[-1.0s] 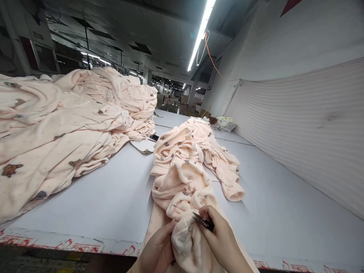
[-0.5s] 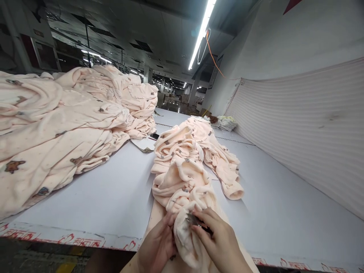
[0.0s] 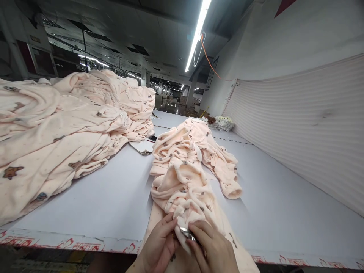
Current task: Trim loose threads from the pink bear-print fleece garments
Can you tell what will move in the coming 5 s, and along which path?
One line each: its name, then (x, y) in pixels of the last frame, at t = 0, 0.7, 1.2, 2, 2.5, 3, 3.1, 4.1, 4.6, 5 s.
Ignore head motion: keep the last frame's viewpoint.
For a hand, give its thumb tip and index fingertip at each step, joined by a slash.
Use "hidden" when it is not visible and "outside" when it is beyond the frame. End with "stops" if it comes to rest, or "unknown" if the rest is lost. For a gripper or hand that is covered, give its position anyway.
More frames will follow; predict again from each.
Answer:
black thread snips: (189, 234) (190, 213) (178, 264) (175, 214) (180, 218) (179, 217) (179, 217) (179, 211) (184, 213) (189, 215)
pink bear-print fleece pants bundle: (183, 193) (184, 192) (187, 194) (180, 188) (181, 188) (180, 186) (181, 186) (183, 181) (178, 180) (173, 179)
left hand: (181, 216)/(183, 207) (175, 209)/(182, 202) (186, 194)/(186, 186) (162, 238)/(160, 229) (162, 220)/(163, 218) (162, 220)/(162, 218) (160, 219)/(160, 212) (162, 205)/(176, 202) unknown
right hand: (193, 239)/(186, 229) (195, 217)/(189, 212) outside/(169, 251) (168, 214)/(168, 219) (177, 221)/(172, 215) (174, 220)/(172, 215) (178, 223)/(172, 213) (174, 210)/(170, 209) unknown

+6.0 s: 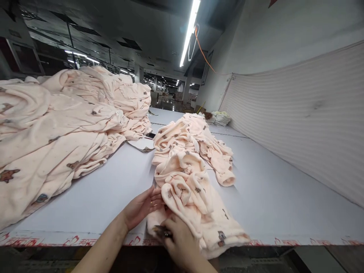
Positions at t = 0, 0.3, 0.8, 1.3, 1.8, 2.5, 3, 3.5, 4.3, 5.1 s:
black thread snips: (163, 232) (179, 204) (176, 210) (171, 211) (175, 209) (183, 205) (179, 206) (185, 211) (232, 233) (206, 209)
pink bear-print fleece pants bundle: (185, 186) (181, 182) (180, 180) (179, 181) (179, 179) (179, 176) (181, 176) (180, 177) (188, 183) (166, 180)
right hand: (164, 235)/(160, 233) (173, 205)/(171, 210) (175, 213)/(171, 206) (171, 212)/(167, 205) (172, 213)/(170, 206) (184, 207)/(177, 203) (179, 207)/(175, 200) (178, 213)/(175, 206) (226, 227)/(218, 223) (199, 207)/(197, 212)

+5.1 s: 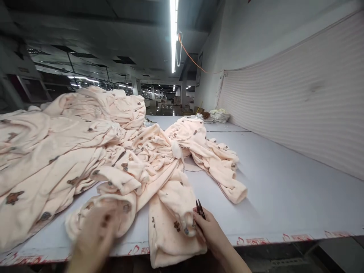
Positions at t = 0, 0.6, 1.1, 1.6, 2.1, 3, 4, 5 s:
black thread snips: (200, 211) (176, 220) (166, 221) (179, 218) (174, 211) (170, 209) (167, 231) (164, 217)
pink bear-print fleece pants bundle: (156, 186) (148, 181) (145, 182) (144, 182) (142, 178) (140, 182) stops
left hand: (138, 228)/(140, 220) (157, 226)/(162, 218) (154, 230)/(162, 221) (156, 230)/(162, 223) (152, 207)/(161, 207) (157, 212)/(171, 215) (144, 228)/(145, 227) (138, 218)/(147, 213)
right hand: (192, 209)/(191, 215) (177, 222)/(171, 213) (172, 222)/(166, 216) (175, 223)/(172, 212) (170, 213)/(169, 207) (164, 211)/(165, 216) (161, 238)/(159, 231) (159, 219)/(157, 215)

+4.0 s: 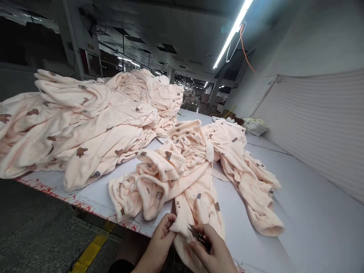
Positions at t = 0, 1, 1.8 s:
black thread snips: (200, 237) (201, 223) (194, 232)
left hand: (181, 225)/(180, 224) (176, 212)/(188, 213) (181, 220)/(187, 215)
right hand: (194, 242)/(191, 234) (196, 222)/(192, 216) (195, 237)/(191, 223)

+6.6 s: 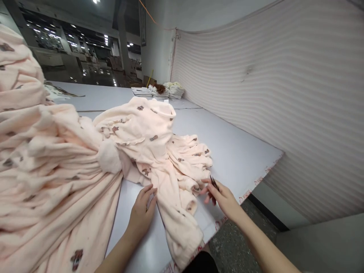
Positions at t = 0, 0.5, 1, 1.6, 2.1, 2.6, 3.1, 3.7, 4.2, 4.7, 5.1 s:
black thread snips: (214, 187) (207, 241) (203, 262) (194, 232) (190, 242) (197, 232) (202, 204) (194, 219) (192, 208) (191, 218) (193, 222)
pink bear-print fleece tops bundle: (156, 152) (161, 159) (165, 160) (164, 159) (164, 155) (163, 154) (159, 153) (160, 152) stops
left hand: (154, 195)/(157, 189) (187, 269)/(185, 243) (176, 259)/(177, 237) (174, 254)/(190, 249) (179, 238)/(191, 228) (182, 234)/(191, 233) (178, 244)/(172, 239) (171, 216)/(173, 206) (178, 222)/(180, 215) unknown
right hand: (207, 182)/(200, 180) (200, 246)/(195, 236) (197, 267)/(190, 254) (190, 234)/(191, 235) (195, 246)/(186, 233) (200, 235)/(192, 228) (196, 203)/(192, 204) (188, 220)/(187, 216) (191, 211)/(186, 204) (192, 222)/(185, 214) (194, 224)/(186, 216)

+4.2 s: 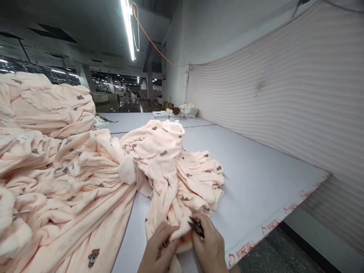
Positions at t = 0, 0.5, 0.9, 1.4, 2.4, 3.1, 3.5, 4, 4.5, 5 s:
black thread snips: (196, 227) (193, 236) (194, 241) (205, 247) (216, 213) (208, 212) (209, 226) (217, 198) (213, 205) (206, 212)
right hand: (196, 230)/(190, 222) (193, 241)/(187, 230) (195, 244)/(187, 232) (202, 256)/(195, 246) (213, 215)/(211, 214) (208, 215)/(207, 212) (206, 228)/(200, 223) (217, 203)/(212, 192) (215, 207)/(213, 201) (201, 211)/(198, 209)

